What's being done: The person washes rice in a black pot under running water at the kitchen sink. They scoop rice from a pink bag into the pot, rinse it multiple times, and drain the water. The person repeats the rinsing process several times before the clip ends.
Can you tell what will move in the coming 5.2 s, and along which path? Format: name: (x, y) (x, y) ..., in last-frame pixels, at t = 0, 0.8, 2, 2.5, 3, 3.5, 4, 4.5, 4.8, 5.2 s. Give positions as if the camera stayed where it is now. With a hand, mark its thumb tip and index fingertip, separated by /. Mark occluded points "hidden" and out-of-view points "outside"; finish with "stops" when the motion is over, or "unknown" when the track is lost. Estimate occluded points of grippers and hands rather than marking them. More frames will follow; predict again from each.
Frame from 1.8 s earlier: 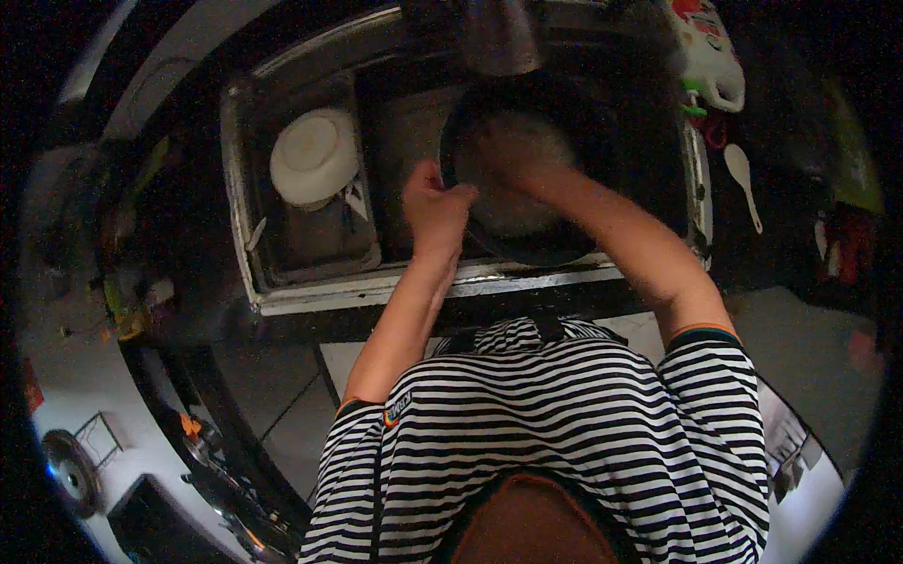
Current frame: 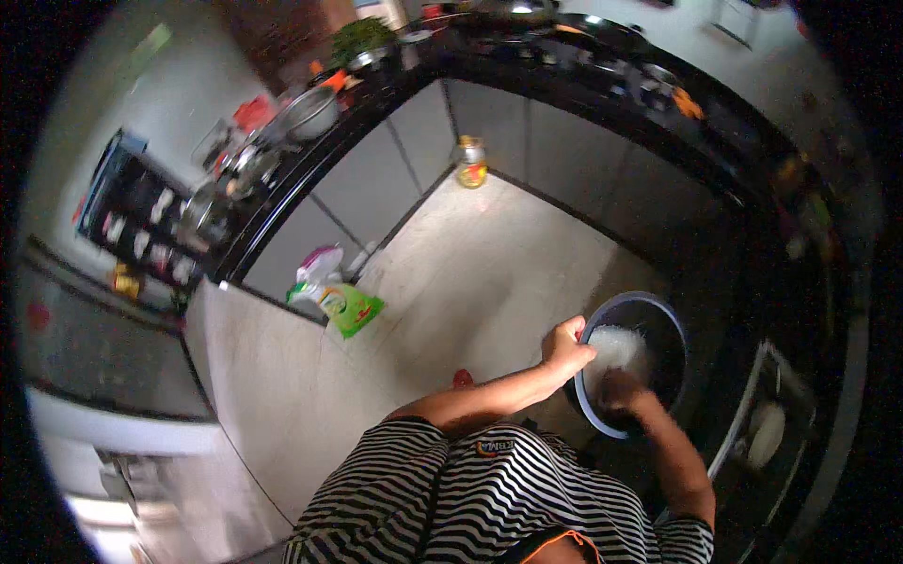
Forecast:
black rice cooker pot: (631, 364) (413, 217) (362, 151) (343, 143) (354, 130) (359, 78) (333, 53) (320, 57) (318, 56) (308, 56)
left hand: (592, 355)/(583, 347) (383, 238)/(377, 235) (338, 174)/(333, 172) (325, 163)/(320, 163) (330, 151)/(326, 149) (332, 93)/(336, 95) (325, 82)/(339, 82) (321, 84)/(330, 85) stops
right hand: (603, 400)/(598, 386) (425, 248)/(425, 237) (341, 131)/(340, 136) (366, 138)/(361, 138) (383, 105)/(385, 97) (383, 48)/(378, 41) (348, 24)/(342, 18) (328, 27)/(320, 23) (326, 26)/(317, 22) (303, 33)/(297, 26)

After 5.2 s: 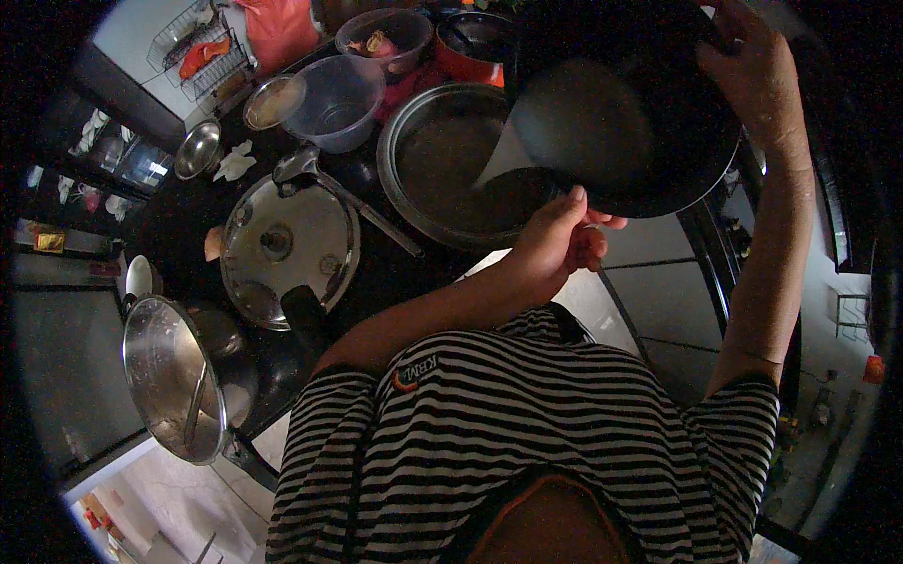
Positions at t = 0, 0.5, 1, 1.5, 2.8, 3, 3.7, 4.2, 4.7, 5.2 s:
black rice cooker pot: (625, 102) (621, 106) (614, 105) (597, 103) (641, 157) (700, 252) (659, 505) (593, 483) (567, 467) (630, 433)
left hand: (575, 186)/(600, 220) (571, 189)/(599, 222) (562, 186)/(594, 218) (554, 188)/(588, 220) (557, 173)/(559, 200) (633, 250)/(623, 257) (644, 476)/(653, 468) (618, 437)/(630, 437) (611, 426)/(627, 429) (667, 387)/(681, 390)
right hand: (709, 51)/outside (715, 49)/outside (713, 37)/outside (689, 35)/outside (730, 178)/(748, 146) (752, 296)/(780, 273) (649, 535)/(651, 545) outside (628, 469)/(654, 487) (583, 529)/(570, 550)

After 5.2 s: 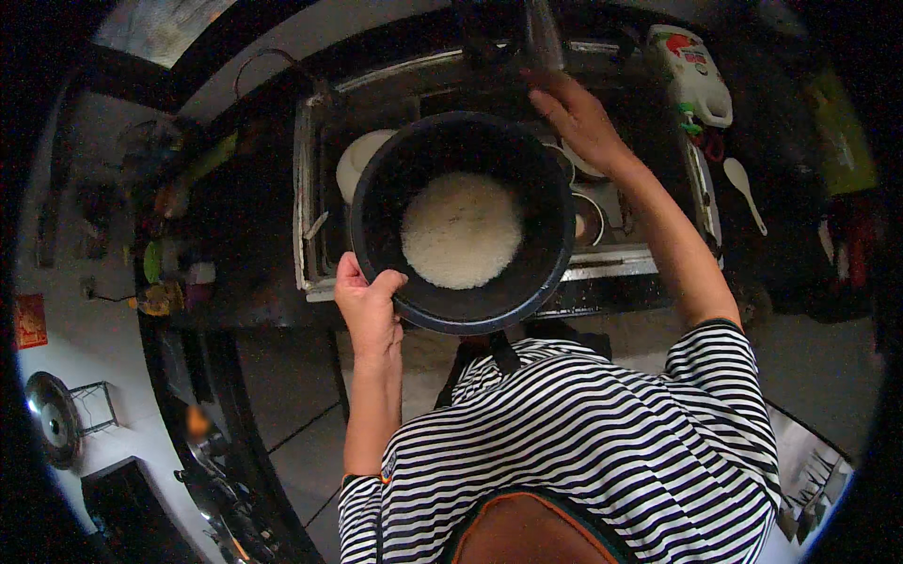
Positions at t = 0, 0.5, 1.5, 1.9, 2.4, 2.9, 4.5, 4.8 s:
black rice cooker pot: (463, 221) (501, 211) (518, 157) (540, 160) (542, 156) (544, 157) (542, 162) (552, 160)
left hand: (400, 271)/(379, 263) (431, 237)/(418, 223) (465, 178)/(448, 171) (486, 172)/(468, 163) (490, 169)/(473, 160) (489, 170)/(475, 160) (487, 178)/(470, 165) (493, 175)/(478, 165)
right hand: (526, 103)/(533, 74) (572, 105)/(583, 88) (504, 175)/(502, 172) (521, 172)/(519, 173) (524, 184)/(521, 177) (540, 210)/(532, 205) (528, 192)/(526, 189) (529, 224)/(523, 224)

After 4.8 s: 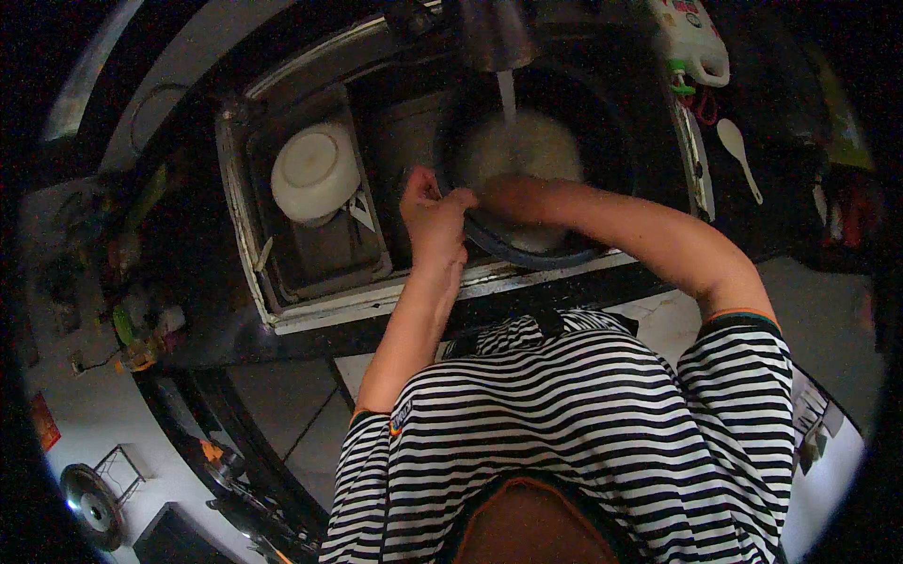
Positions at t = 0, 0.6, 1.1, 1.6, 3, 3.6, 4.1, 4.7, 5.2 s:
black rice cooker pot: (535, 166) (531, 171) (532, 168) (511, 163) (445, 192) (423, 245) (418, 243) (415, 247) (414, 251)
left hand: (467, 192)/(448, 184) (469, 196)/(449, 190) (470, 190)/(450, 184) (453, 192)/(434, 186) (379, 236)/(358, 223) (356, 288)/(332, 282) (352, 287)/(328, 279) (350, 292)/(334, 290) (351, 295)/(335, 293)
right hand: (504, 206)/(497, 203) (510, 184)/(508, 181) (507, 142)/(504, 138) (476, 134)/(488, 145) (472, 162)/(440, 146) (387, 247)/(374, 237) (423, 251)/(417, 246) (426, 298)/(429, 296) (403, 286)/(384, 268)

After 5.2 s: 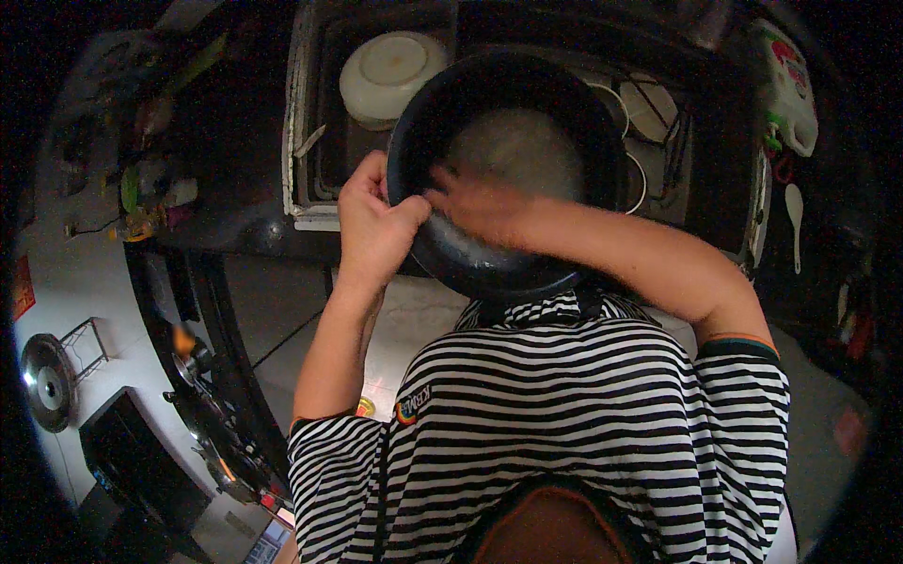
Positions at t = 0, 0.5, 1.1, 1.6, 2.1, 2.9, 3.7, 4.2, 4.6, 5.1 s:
black rice cooker pot: (506, 176) (502, 183) (500, 177) (500, 174) (499, 172) (484, 163) (504, 165) (507, 162) (515, 155) (517, 124)
left hand: (419, 200)/(403, 191) (416, 205)/(400, 197) (426, 198)/(411, 186) (426, 197)/(412, 185) (424, 191)/(409, 182) (409, 191)/(394, 183) (416, 191)/(407, 179) (423, 183)/(408, 175) (443, 164)/(415, 161) (495, 149)/(463, 150)
right hand: (459, 213)/(443, 190) (459, 209)/(445, 199) (510, 183)/(492, 158) (509, 189)/(482, 156) (502, 205)/(490, 196) (495, 175)/(476, 149) (474, 181)/(463, 178) (623, 132)/(620, 115) (611, 156)/(606, 155) (591, 124)/(573, 112)

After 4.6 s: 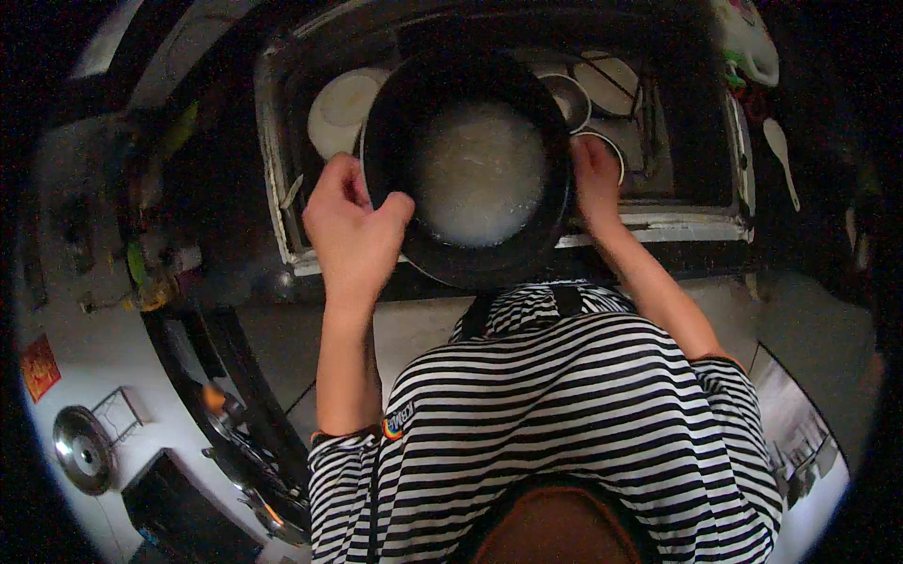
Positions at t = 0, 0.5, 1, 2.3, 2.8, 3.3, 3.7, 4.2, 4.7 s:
black rice cooker pot: (468, 166) (460, 137) (472, 141) (477, 136) (476, 135) (473, 132) (468, 131) stops
left hand: (392, 196)/(365, 199) (420, 172)/(386, 182) (455, 166)/(423, 174) (501, 171)/(479, 180) (514, 174)/(496, 182) (509, 174)/(492, 186) (503, 167)/(487, 182) (500, 169)/(487, 183) (505, 174)/(494, 192)
right hand: (572, 141)/(568, 141) (546, 115)/(527, 108) (545, 127)/(529, 121) (553, 132)/(535, 132) (550, 133)/(533, 132) (550, 125)/(533, 122) (541, 120)/(522, 117) (536, 115)/(516, 114) (540, 115)/(515, 110)

